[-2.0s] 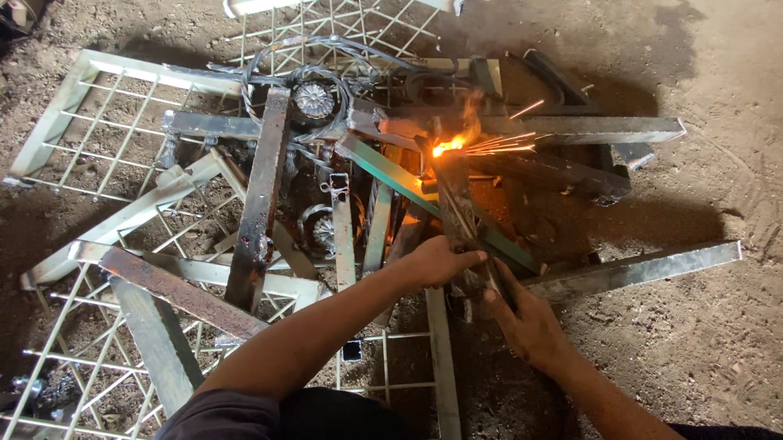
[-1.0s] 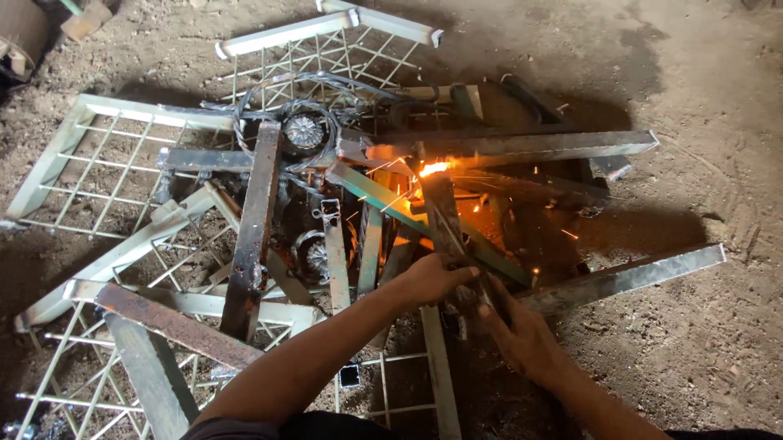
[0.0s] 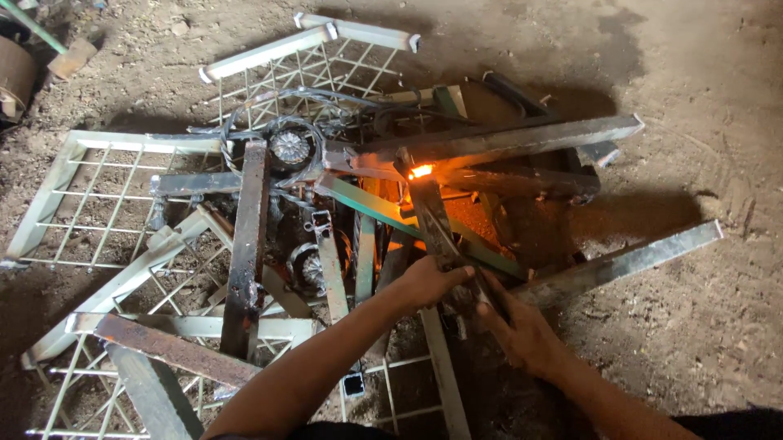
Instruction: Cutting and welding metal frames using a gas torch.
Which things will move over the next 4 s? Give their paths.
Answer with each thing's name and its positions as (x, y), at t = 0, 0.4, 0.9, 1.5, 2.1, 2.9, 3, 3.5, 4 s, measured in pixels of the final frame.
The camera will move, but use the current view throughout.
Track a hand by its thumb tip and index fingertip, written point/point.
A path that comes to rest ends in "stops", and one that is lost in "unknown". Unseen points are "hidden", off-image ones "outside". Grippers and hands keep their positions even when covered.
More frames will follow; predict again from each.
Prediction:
gas cutting torch with hose: (459, 258) (458, 260) (458, 259) (459, 257) (457, 258) (457, 258) (457, 257) (457, 256) (470, 238)
left hand: (471, 271)/(465, 282) (471, 274)/(462, 282) (469, 272)/(459, 281) (469, 273)/(454, 291) (468, 272)/(459, 285) (469, 273)/(460, 279) (468, 274)/(453, 288) (471, 272)/(462, 276) (468, 260)/(468, 262)
right hand: (481, 303)/(486, 267) (479, 308)/(485, 270) (479, 307)/(486, 271) (478, 307)/(484, 268) (477, 306)/(482, 269) (477, 308)/(484, 270) (479, 307)/(484, 270) (479, 308)/(486, 271) (467, 315)/(493, 256)

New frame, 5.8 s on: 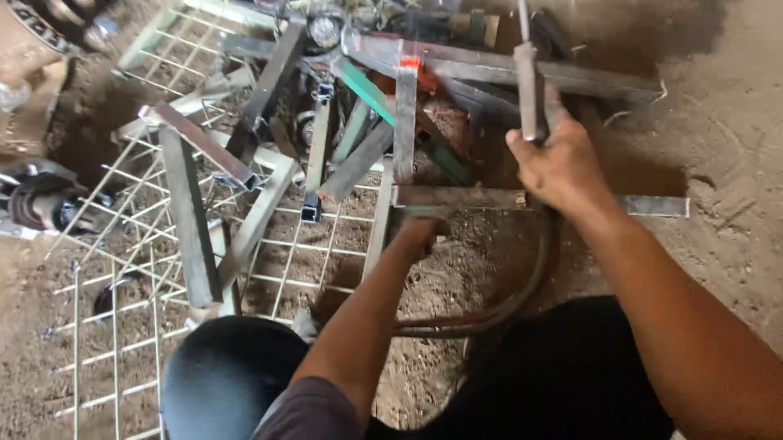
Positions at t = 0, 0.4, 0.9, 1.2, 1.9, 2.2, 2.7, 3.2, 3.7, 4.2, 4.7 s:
gas cutting torch with hose: (526, 55) (548, 71) (535, 72) (543, 75) (460, 140) (450, 147) (443, 155) (443, 157) (444, 156) (442, 156) (446, 168)
L-shaped steel tube frame section: (489, 199) (486, 215) (504, 186) (488, 205) (500, 222) (496, 201) stops
left hand: (442, 232)/(442, 233) (447, 213)/(451, 228) (491, 183)/(460, 199) (450, 199)/(437, 216) (472, 227)/(476, 236) (439, 162)/(450, 180) (437, 152)/(449, 164) (437, 157)/(450, 165) (437, 159)/(445, 169) (443, 155)/(452, 164) (451, 162)/(456, 172)
right hand: (512, 137)/(543, 89) (527, 150)/(559, 111) (521, 145)/(551, 98) (525, 151)/(563, 103) (483, 193)/(490, 143) (468, 200)/(477, 156) (446, 211)/(468, 173) (444, 210)/(466, 172) (439, 202)/(469, 171) (436, 206)/(466, 167) (431, 213)/(468, 173)

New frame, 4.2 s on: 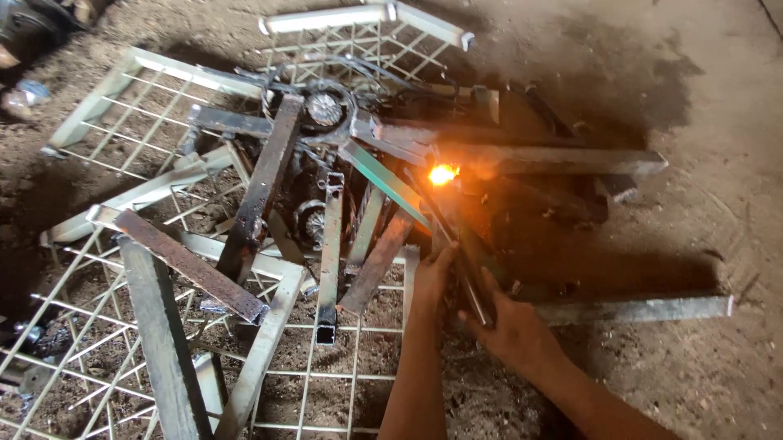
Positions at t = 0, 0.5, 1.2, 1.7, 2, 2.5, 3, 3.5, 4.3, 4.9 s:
gas cutting torch with hose: (455, 248) (459, 260) (463, 253) (468, 253) (468, 251) (471, 251) stops
left hand: (453, 245)/(460, 251) (459, 250)/(462, 257) (464, 248)/(467, 260) (470, 248)/(470, 262) (470, 249)/(473, 260) (475, 249)/(477, 265) (474, 247)/(477, 259) stops

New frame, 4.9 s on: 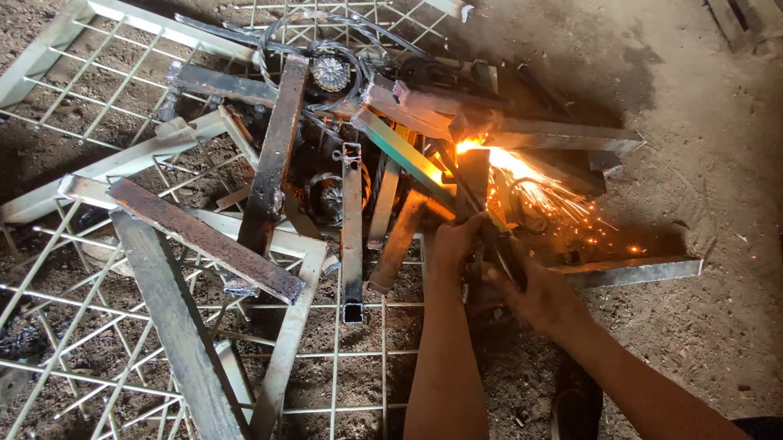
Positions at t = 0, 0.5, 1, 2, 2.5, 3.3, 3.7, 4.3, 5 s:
gas cutting torch with hose: (482, 218) (480, 220) (478, 219) (497, 209) (557, 203) (569, 195) (595, 193) (511, 226) (467, 243)
L-shaped steel tube frame section: (560, 276) (560, 276) (560, 276) (560, 276) (512, 275) (572, 282) (533, 316) (568, 321) (546, 304)
long grey square steel tube: (547, 134) (547, 134) (547, 134) (547, 134) (547, 134) (541, 135) (513, 126) (505, 128) (505, 128)
left hand: (482, 215)/(479, 229) (479, 215)/(479, 226) (477, 216)/(473, 236) (474, 209)/(475, 221) (464, 291)/(468, 306) (498, 286)/(480, 286) (453, 312)/(451, 328) (465, 280)/(452, 291) (471, 259)/(442, 265)
right hand: (490, 273)/(502, 247) (488, 274)/(502, 237) (485, 272)/(500, 238) (496, 287)/(520, 232) (551, 271)/(566, 225) (573, 269)/(581, 214) (601, 270)/(611, 208) (502, 283)/(499, 286) (470, 301)/(458, 294)

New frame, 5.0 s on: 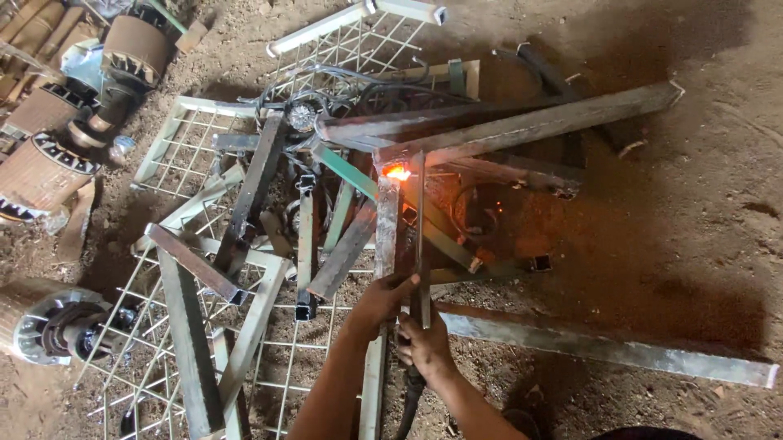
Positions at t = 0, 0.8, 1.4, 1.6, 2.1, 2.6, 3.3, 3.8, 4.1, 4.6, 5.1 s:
gas cutting torch with hose: (421, 263) (415, 261) (414, 262) (413, 262) (412, 261) (410, 259) (462, 244) (448, 237) (457, 228) (475, 198) (466, 203)
L-shaped steel tube frame section: (502, 332) (502, 332) (502, 332) (502, 332) (502, 332) (502, 332) (505, 327) (452, 341) (476, 329) (470, 310) (462, 319)
left hand: (416, 278)/(415, 280) (412, 277)/(404, 274) (412, 275)/(408, 277) (409, 276)/(407, 279) (409, 277)/(407, 282) (408, 275)/(406, 273) (399, 279)/(409, 281) (438, 283)/(450, 286) (451, 315)/(457, 327) (451, 284)/(459, 301) (445, 296)/(453, 309)
right hand: (398, 315)/(407, 308) (418, 302)/(404, 293) (423, 299)/(404, 291) (422, 297)/(400, 293) (422, 298)/(401, 297) (408, 296)/(400, 289) (455, 296)/(452, 303) (449, 292)/(455, 294) (465, 271)/(465, 282) (475, 250)/(479, 267) (465, 260)/(470, 266)

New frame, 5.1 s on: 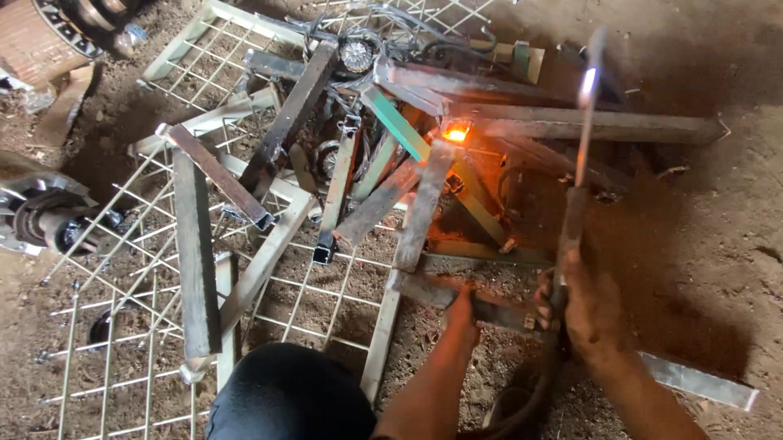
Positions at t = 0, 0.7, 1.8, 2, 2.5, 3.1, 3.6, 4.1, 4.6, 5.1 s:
gas cutting torch with hose: (577, 193) (553, 194) (553, 210) (572, 207) (587, 206) (523, 192) (575, 152) outside (610, 74) (418, 195)
L-shaped steel tube frame section: (499, 312) (412, 264) (398, 266) (402, 252) (421, 235) (404, 220) (415, 229) (492, 154) (265, 60) (194, 116)
left hand: (466, 286)/(469, 300) (381, 231)/(381, 249) (434, 285)/(435, 292) (454, 332)/(452, 338) (463, 263)/(469, 233) (464, 250)/(470, 235) (453, 263)/(472, 239) (449, 170)/(443, 120) (299, 66)/(260, 39) (229, 102)/(187, 73)
right hand: (572, 252)/(552, 260) (549, 277)/(537, 265) (524, 304)/(558, 234) (537, 297)/(575, 236) (544, 287)/(578, 254) (504, 276)/(531, 218) (537, 239)/(583, 180) (700, 198)/outside (567, 215)/(644, 118) (440, 274)/(454, 211)

